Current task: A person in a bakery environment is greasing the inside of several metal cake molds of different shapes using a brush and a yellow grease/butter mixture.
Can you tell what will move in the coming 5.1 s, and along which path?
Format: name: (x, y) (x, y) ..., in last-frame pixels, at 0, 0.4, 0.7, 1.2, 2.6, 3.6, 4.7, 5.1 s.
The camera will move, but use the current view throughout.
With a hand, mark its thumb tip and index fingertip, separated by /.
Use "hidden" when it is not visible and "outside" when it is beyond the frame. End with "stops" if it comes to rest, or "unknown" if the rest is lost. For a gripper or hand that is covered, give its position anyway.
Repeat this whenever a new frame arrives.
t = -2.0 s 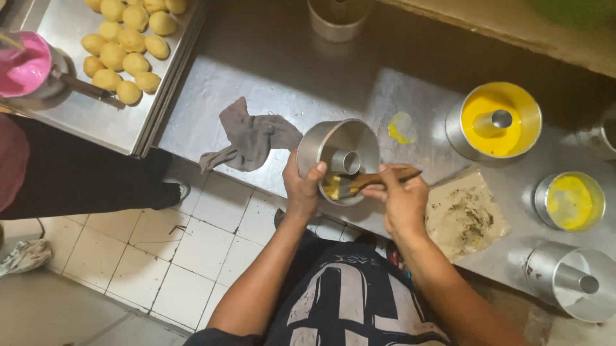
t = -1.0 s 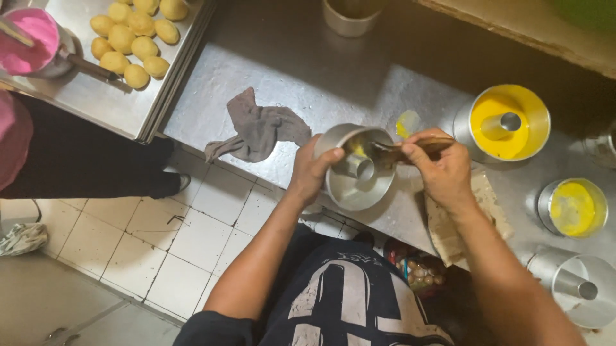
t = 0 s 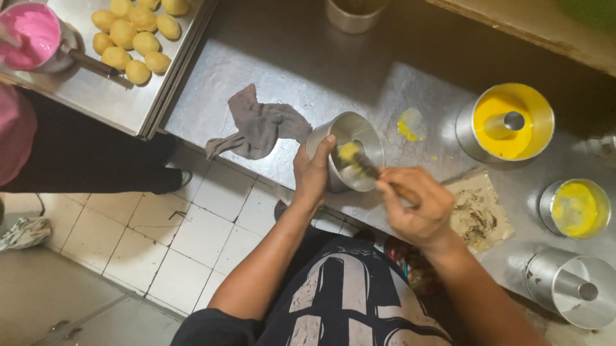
metal tube cake mold: (346, 151) (343, 151) (338, 150) (332, 158) (352, 169) (359, 159) (347, 163) (338, 172)
wooden-handled pastry brush: (377, 174) (378, 172) (414, 155) (417, 134) (376, 183) (391, 159) (378, 168) (363, 175)
left hand: (338, 133)/(327, 139) (337, 135)/(323, 139) (329, 141)/(316, 140) (324, 161)/(304, 148) (323, 148)/(337, 154) (342, 153)/(344, 156) (323, 167)/(337, 159) (350, 144)/(323, 155)
right hand: (374, 182)/(382, 182) (376, 178)/(381, 180) (420, 152)/(425, 156) (420, 139)/(417, 134) (384, 167)/(385, 169) (395, 151)/(398, 149) (372, 172)/(371, 166) (358, 182)/(359, 178)

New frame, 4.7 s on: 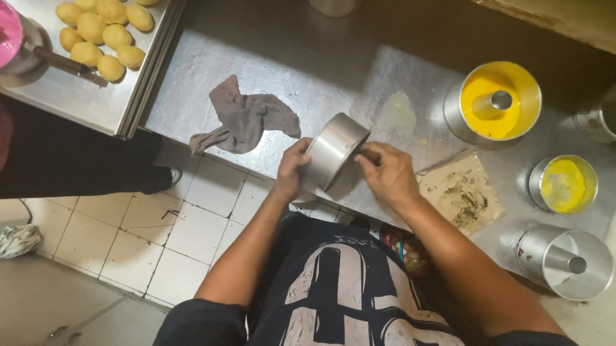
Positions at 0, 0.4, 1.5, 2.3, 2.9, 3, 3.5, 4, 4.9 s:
metal tube cake mold: (335, 152) (326, 161) (340, 133) (327, 141) (321, 156) (329, 156) (362, 145) (342, 141) (359, 128)
wooden-handled pastry brush: (367, 155) (352, 163) (360, 170) (342, 173) (335, 174) (341, 178) (398, 181) (392, 171) (381, 151)
left hand: (311, 157)/(325, 148) (337, 132)/(311, 145) (334, 128)/(325, 122) (320, 118)/(317, 127) (343, 137)/(308, 144) (336, 139)/(311, 145) (364, 132)/(352, 130) (334, 120)/(328, 122) (338, 130)/(345, 120)
right hand: (361, 160)/(360, 153) (348, 170)/(348, 166) (351, 177)/(349, 168) (353, 185)/(349, 177) (336, 187)/(334, 185) (335, 181)/(339, 174) (381, 193)/(384, 192) (339, 186)/(344, 183) (369, 159)/(368, 154)

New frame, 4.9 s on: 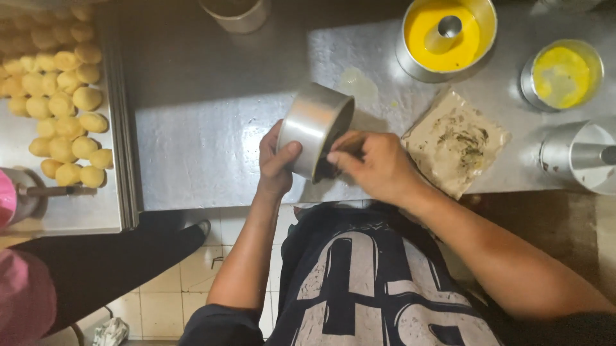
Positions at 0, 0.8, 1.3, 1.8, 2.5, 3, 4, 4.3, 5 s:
metal tube cake mold: (316, 132) (285, 150) (298, 155) (298, 151) (289, 154) (292, 159) (305, 179) (277, 158) outside
wooden-handled pastry brush: (341, 148) (397, 125) (340, 120) (337, 157) (378, 123) (367, 140) (321, 150) (404, 131) (498, 197)
left hand: (296, 145)/(301, 130) (242, 148)/(259, 131) (251, 159)/(274, 142) (256, 162)/(272, 141) (252, 153)/(270, 145) (248, 153)/(267, 152) (271, 159)/(292, 161) (241, 166)/(260, 154) (295, 38)/(288, 46)
right hand: (333, 161)/(331, 157) (433, 119)/(434, 111) (338, 127)/(341, 118) (340, 141)/(340, 150) (390, 104)/(393, 107) (360, 142)/(372, 135) (325, 173)/(321, 168) (411, 134)/(415, 125) (521, 201)/(516, 198)

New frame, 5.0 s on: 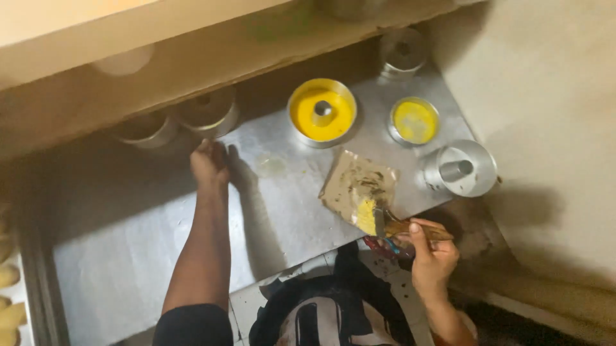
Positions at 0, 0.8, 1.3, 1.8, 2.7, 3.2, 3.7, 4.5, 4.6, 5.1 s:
wooden-handled pastry brush: (399, 226) (549, 242) (461, 185) (351, 172) (280, 167) (311, 161) (405, 116) (418, 135) stops
metal tube cake mold: (461, 169) (460, 168) (341, 222) (238, 271) (212, 279) (213, 279) (211, 282) (252, 247) (262, 247) (259, 244)
left hand: (209, 140)/(204, 148) (432, 161)/(421, 163) (315, 218)/(317, 215) (191, 286)/(216, 263) (170, 304)/(196, 275) (170, 303)/(193, 277) (175, 309)/(184, 277) (231, 263)/(225, 242) (243, 254)/(233, 235) (258, 271)/(225, 242)
right hand: (415, 225)/(413, 223) (598, 268)/(579, 258) (503, 194)/(487, 194) (379, 172)/(368, 171) (282, 173)/(273, 166) (317, 168)/(314, 162) (410, 134)/(416, 123) (375, 190)/(370, 175) (343, 222)/(327, 216) (300, 243)/(301, 230)

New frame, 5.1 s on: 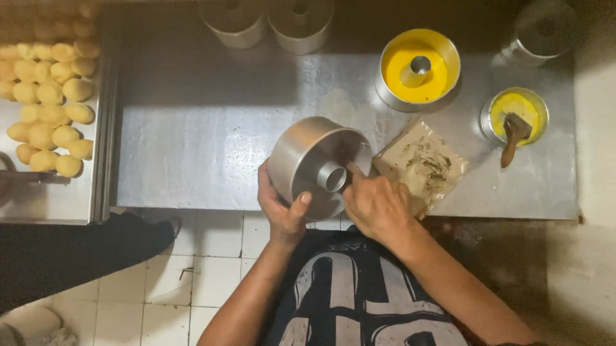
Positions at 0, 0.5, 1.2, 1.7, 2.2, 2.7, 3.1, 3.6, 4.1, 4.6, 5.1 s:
wooden-handled pastry brush: (513, 134) (513, 134) (513, 134) (513, 134) (513, 134) (513, 134) (513, 134) (552, 118) (551, 117) (572, 124) (539, 114)
metal tube cake mold: (321, 169) (329, 158) (380, 157) (340, 156) (285, 156) (263, 181) (292, 182) (370, 184) (390, 182) (404, 173) (413, 173)
left hand: (308, 195)/(283, 157) (309, 173)/(290, 140) (383, 198)/(345, 142) (327, 183)/(340, 185) (296, 167)/(252, 154) (267, 190)/(234, 184) (270, 189)/(265, 179) (345, 183)/(342, 175) (364, 179)/(361, 176) (376, 166)/(378, 163) (382, 161)/(381, 161)
right hand: (351, 190)/(353, 180) (359, 185)/(349, 184) (367, 184)/(361, 199) (433, 249)/(441, 253) (453, 188)/(450, 182) (369, 209)/(366, 209) (480, 172)/(528, 149) (558, 122)/(559, 115) (564, 116)/(562, 116) (609, 122)/(592, 127) (542, 115)/(545, 113)

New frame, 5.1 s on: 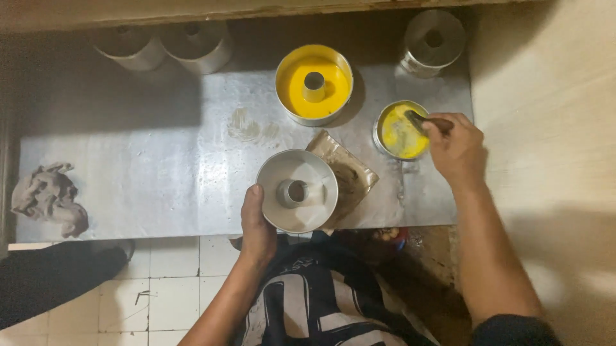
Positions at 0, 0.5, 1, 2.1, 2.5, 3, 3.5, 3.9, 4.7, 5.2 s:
wooden-handled pastry brush: (425, 123) (415, 120) (449, 122) (248, 178) (242, 186) (263, 187) (416, 134) (398, 134) (445, 133) (292, 174)
metal tube cake mold: (296, 191) (280, 198) (273, 197) (235, 195) (249, 198) (223, 177) (204, 194) (206, 197) (225, 208) (216, 201)
left hand: (255, 183)/(270, 180) (238, 192)/(256, 187) (232, 197)/(254, 182) (213, 189)/(217, 172) (217, 181)/(232, 171) (204, 179)/(202, 160) (180, 203)/(173, 193) (188, 215)/(181, 185) (194, 210)/(208, 199) (181, 196)/(206, 173)
right hand: (425, 124)/(429, 122) (419, 110)/(422, 113) (475, 110)/(468, 118) (251, 178)/(251, 175) (240, 182)/(240, 176) (270, 181)/(273, 182) (417, 132)/(421, 131) (398, 135)/(400, 132) (468, 126)/(462, 134) (318, 164)/(317, 163)

